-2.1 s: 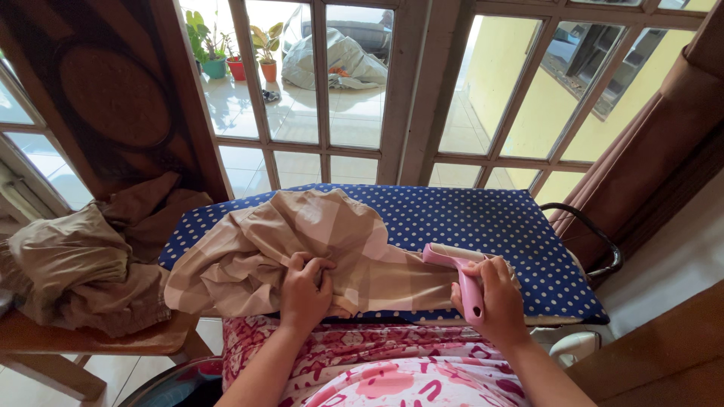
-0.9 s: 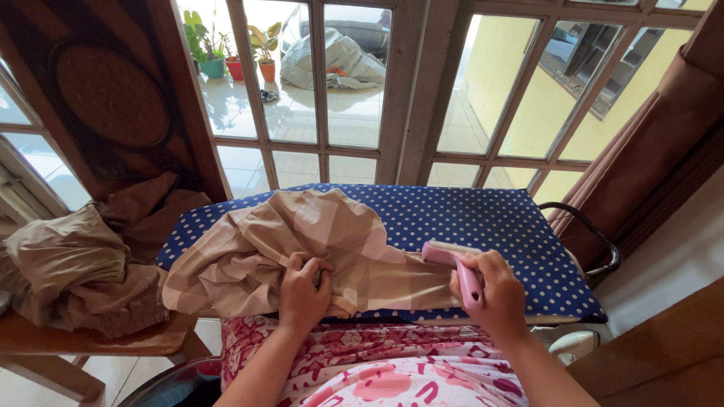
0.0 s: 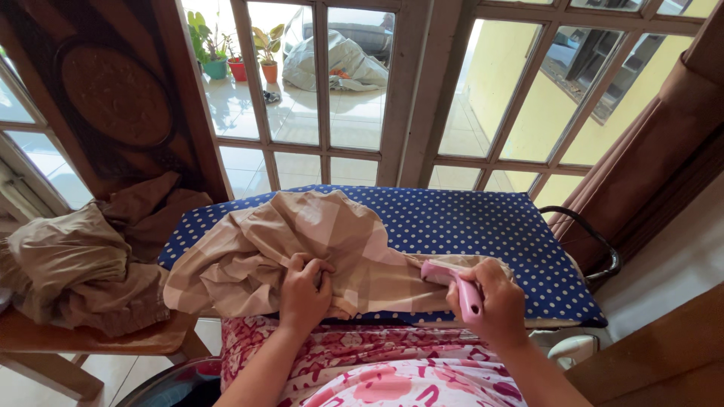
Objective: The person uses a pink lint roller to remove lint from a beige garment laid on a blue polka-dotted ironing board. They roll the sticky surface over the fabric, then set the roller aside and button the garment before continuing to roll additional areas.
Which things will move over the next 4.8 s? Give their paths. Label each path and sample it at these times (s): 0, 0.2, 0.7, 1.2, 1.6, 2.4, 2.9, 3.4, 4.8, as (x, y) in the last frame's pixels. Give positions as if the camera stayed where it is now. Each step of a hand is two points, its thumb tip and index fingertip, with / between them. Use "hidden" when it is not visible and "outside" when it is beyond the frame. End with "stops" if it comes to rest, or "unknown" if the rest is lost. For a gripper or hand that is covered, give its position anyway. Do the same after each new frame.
right hand: (453, 281)/(465, 274) (453, 276)/(463, 267) (455, 298)/(457, 284) (459, 285)/(457, 267) (466, 287)/(458, 271) (475, 291)/(464, 282) (469, 295)/(463, 284) (460, 300)/(461, 281) (456, 308)/(454, 282)

